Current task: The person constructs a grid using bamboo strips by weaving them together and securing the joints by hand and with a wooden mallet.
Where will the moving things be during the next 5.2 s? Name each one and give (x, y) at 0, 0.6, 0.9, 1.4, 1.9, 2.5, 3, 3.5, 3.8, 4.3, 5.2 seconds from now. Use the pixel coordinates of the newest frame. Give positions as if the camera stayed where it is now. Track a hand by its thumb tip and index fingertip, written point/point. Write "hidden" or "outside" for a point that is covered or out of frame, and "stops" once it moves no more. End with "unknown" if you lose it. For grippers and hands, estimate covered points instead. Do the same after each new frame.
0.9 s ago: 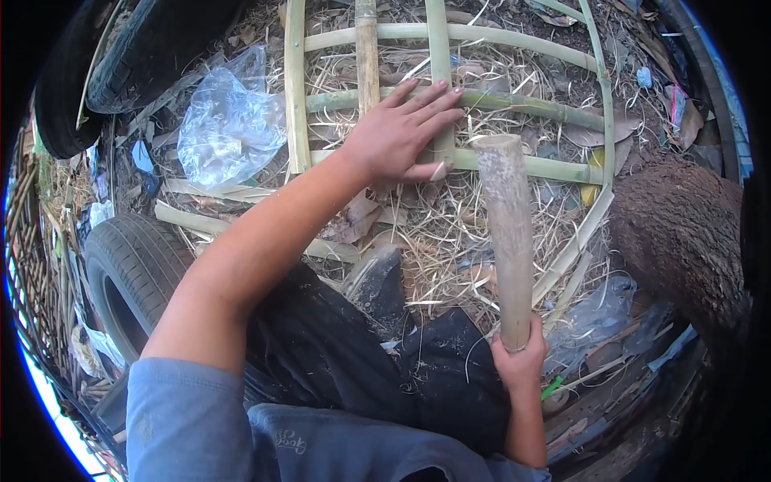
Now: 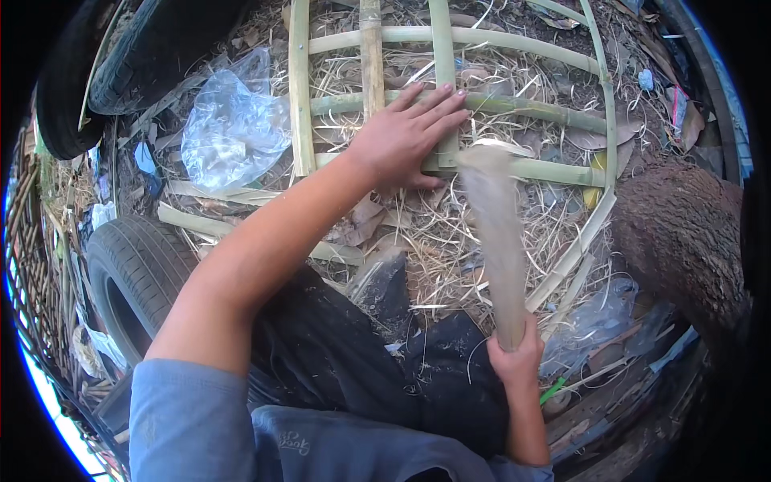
thick bamboo tube mallet: (501, 247) (555, 263) (507, 244) (517, 241) (536, 258) (563, 248) (492, 236) (517, 241) (526, 251) (498, 242) (552, 242)
left hand: (439, 179)/(464, 110) (435, 179)/(463, 110) (438, 176)/(466, 107) (438, 172)/(465, 104) (439, 176)/(466, 108) (440, 175)/(468, 107) (436, 174)/(462, 106) (453, 165)/(463, 108) (449, 164)/(462, 107) (442, 184)/(463, 100) (450, 177)/(460, 93)

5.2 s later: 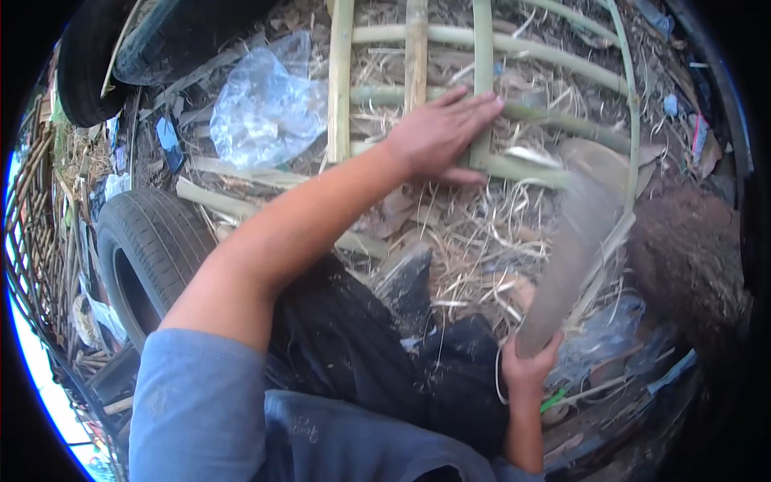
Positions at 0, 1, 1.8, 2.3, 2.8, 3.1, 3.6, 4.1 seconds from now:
thick bamboo tube mallet: (569, 255) (525, 246) (554, 267) (530, 258) (507, 250) (557, 253) (539, 259) (509, 246)
left hand: (479, 181)/(497, 100) (478, 175)/(496, 103) (464, 180)/(499, 101) (461, 182)/(500, 105) unknown

